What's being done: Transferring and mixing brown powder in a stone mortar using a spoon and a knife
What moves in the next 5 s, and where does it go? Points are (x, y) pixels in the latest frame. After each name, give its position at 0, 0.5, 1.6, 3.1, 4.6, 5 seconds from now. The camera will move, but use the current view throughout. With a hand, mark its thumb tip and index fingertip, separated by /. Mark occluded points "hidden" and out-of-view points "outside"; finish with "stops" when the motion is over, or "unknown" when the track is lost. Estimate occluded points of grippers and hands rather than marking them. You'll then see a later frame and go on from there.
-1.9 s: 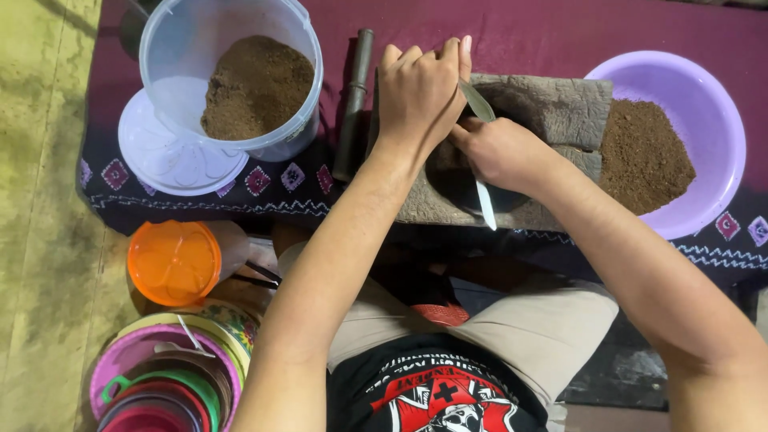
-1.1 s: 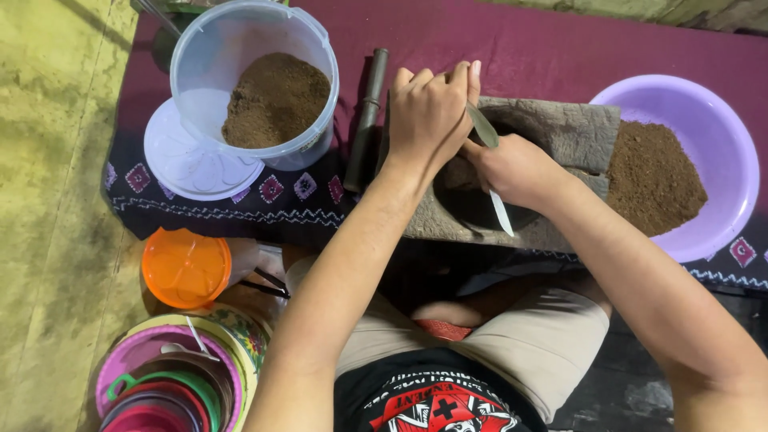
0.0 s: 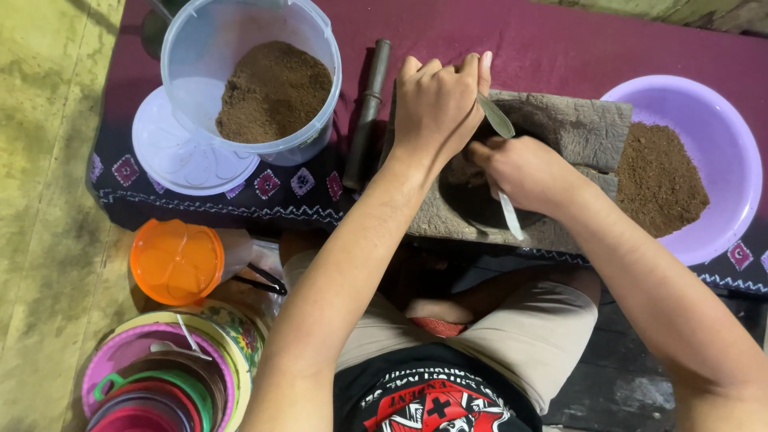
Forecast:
right hand: (495, 178)/(480, 157) (490, 181)/(465, 167) (466, 176)/(450, 170) (479, 177)/(452, 170) (496, 192)/(477, 175) (495, 185)/(477, 174)

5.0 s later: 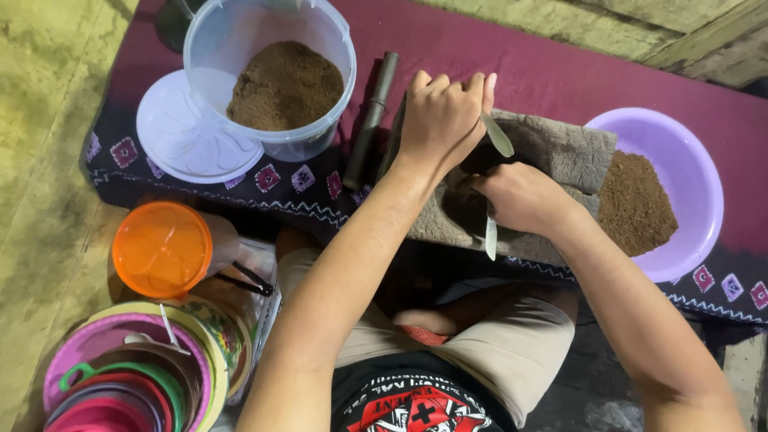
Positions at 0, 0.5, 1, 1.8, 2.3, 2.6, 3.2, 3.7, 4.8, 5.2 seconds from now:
long shiny metal spoon: (491, 218) (481, 223) (491, 208) (487, 226) (497, 225) (496, 212) (494, 206) (511, 170) (494, 215) (494, 236)
dull metal spoon: (491, 126) (491, 126) (490, 128) (486, 125) (484, 126) (486, 126) (487, 126) (488, 132) (478, 140) (474, 136)
left hand: (486, 79)/(470, 104) (485, 79)/(469, 107) (491, 83)/(474, 95) (494, 85)/(481, 91) (493, 85)/(480, 93) (493, 85)/(477, 96) (488, 79)/(474, 106) (488, 83)/(473, 113) (482, 89)/(472, 100) (488, 88)/(476, 99)
right hand: (493, 201)/(477, 190) (487, 201)/(484, 194) (494, 191)/(486, 178) (478, 200)/(451, 181) (475, 201)/(462, 192) (484, 196)/(474, 183) (471, 193)/(476, 184) (514, 170)/(510, 155) (531, 232)/(521, 218) (522, 241)/(520, 241)

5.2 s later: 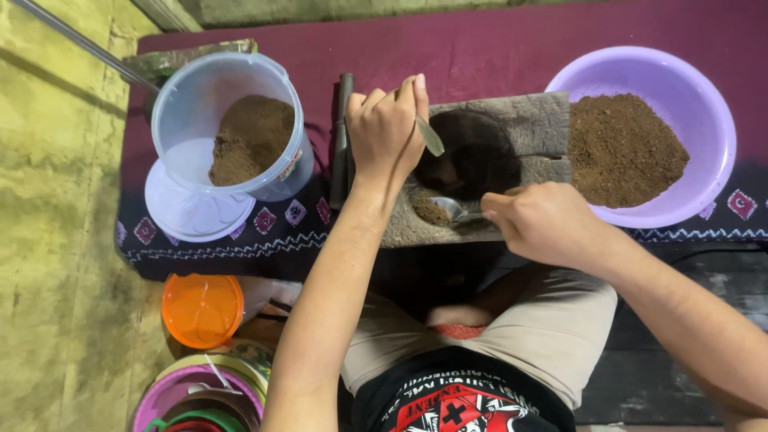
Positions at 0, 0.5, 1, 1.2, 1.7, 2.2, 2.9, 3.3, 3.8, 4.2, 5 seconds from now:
long shiny metal spoon: (473, 215) (538, 176) (689, 156) (679, 138) (458, 173) (460, 205) (472, 192) (467, 200) (460, 219) (591, 178) (461, 172)
dull metal spoon: (424, 128) (418, 135) (413, 126) (408, 131) (416, 131) (426, 131) (428, 130) (426, 131) (421, 130) (416, 137) (412, 135)
left hand: (417, 82)/(416, 93) (428, 86)/(420, 97) (427, 83)/(425, 91) (421, 84)/(421, 97) (410, 86)/(409, 110) (412, 89)/(413, 115) (413, 89)/(412, 115) (412, 88)/(413, 117) (418, 90)/(412, 94) (419, 84)/(415, 113) (413, 88)/(409, 96)
right hand: (500, 212)/(499, 213) (572, 193)/(572, 187) (717, 186)/(721, 176) (710, 160)/(711, 151) (478, 183)/(480, 173) (483, 215)/(487, 215) (490, 195)/(490, 192) (493, 206)/(486, 200) (481, 219)/(479, 212) (611, 196)/(605, 185) (485, 181)/(467, 162)

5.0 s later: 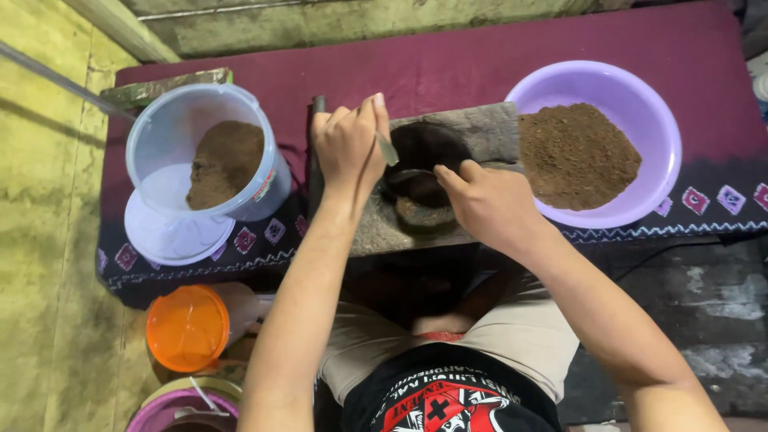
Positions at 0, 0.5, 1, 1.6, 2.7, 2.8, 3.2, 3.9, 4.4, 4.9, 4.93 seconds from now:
long shiny metal spoon: (430, 174) (424, 183) (427, 175) (450, 178) (451, 217) (486, 203) (601, 179) (433, 157) (434, 178) (446, 204) (446, 204)
dull metal spoon: (382, 143) (391, 137) (396, 137) (396, 138) (390, 140) (389, 143) (386, 142) (380, 126) (397, 118) stops
left hand: (377, 99)/(376, 106) (378, 100)/(377, 107) (381, 97)/(384, 122) (380, 98)/(384, 119) (388, 103)/(385, 104) (386, 101)/(384, 107) (397, 95)/(391, 114) (386, 89)/(380, 105) (392, 92)/(385, 108) stops
right hand: (453, 181)/(434, 164) (449, 195)/(432, 184) (456, 182)/(436, 165) (470, 177)/(464, 164) (475, 226)/(461, 218) (510, 216)/(496, 206) (613, 193)/(604, 192) (441, 150)/(449, 159) (434, 164)/(434, 159) (428, 173)/(422, 171) (427, 173)/(422, 173)

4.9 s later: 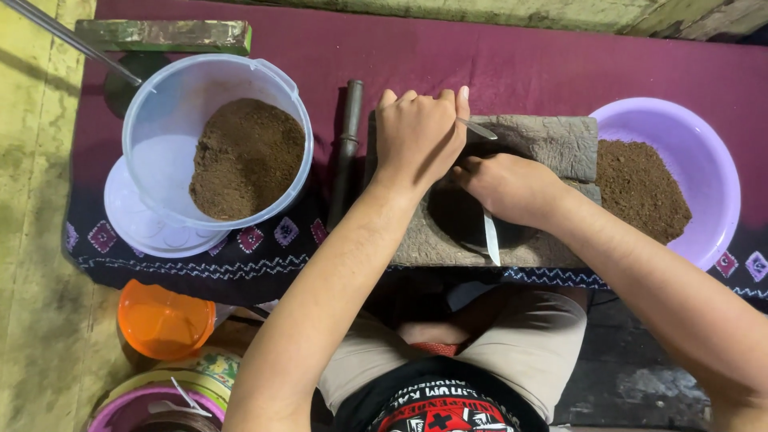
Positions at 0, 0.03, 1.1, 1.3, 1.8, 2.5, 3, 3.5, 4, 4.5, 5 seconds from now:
long shiny metal spoon: (488, 222) (488, 222) (494, 208) (490, 207) (481, 198) (489, 215) (481, 219) (471, 218) (472, 216) (509, 216) (530, 188)
right hand: (475, 186)/(467, 182) (474, 186)/(467, 184) (483, 167)/(479, 161) (481, 174)/(472, 163) (482, 177)/(473, 171) (475, 198)/(477, 193) (470, 190)/(460, 187) (461, 190)/(464, 192) (454, 188)/(446, 188) (463, 204)/(463, 195) (510, 187)/(511, 170)

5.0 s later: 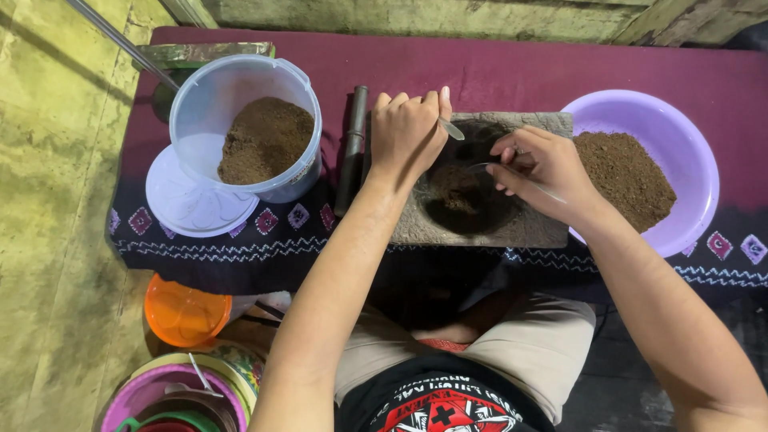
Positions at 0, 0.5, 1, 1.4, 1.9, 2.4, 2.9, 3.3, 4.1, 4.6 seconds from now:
long shiny metal spoon: (510, 170) (501, 161) (515, 163) (520, 169) (517, 168) (497, 173) (485, 177) (478, 190) (472, 202) (557, 192)
dull metal spoon: (448, 125) (427, 152) (426, 185) (430, 196) (439, 212) (447, 199) (451, 198) (439, 197) (411, 196) (414, 186)
left hand: (448, 95)/(434, 115) (464, 105)/(453, 98) (434, 177)/(431, 176) (418, 196)/(409, 187) (433, 211)/(417, 212) (435, 203)/(419, 209) (423, 196)/(424, 201) (414, 201)/(417, 207) (404, 200)/(379, 212) (402, 186)/(376, 196)
right hand: (492, 170)/(492, 155) (504, 151)/(505, 147) (530, 143)/(529, 144) (538, 149)/(535, 148) (537, 149)/(536, 151) (522, 173)/(519, 171) (513, 189)/(508, 173) (510, 197)/(499, 188) (483, 211)/(489, 195) (568, 211)/(581, 196)

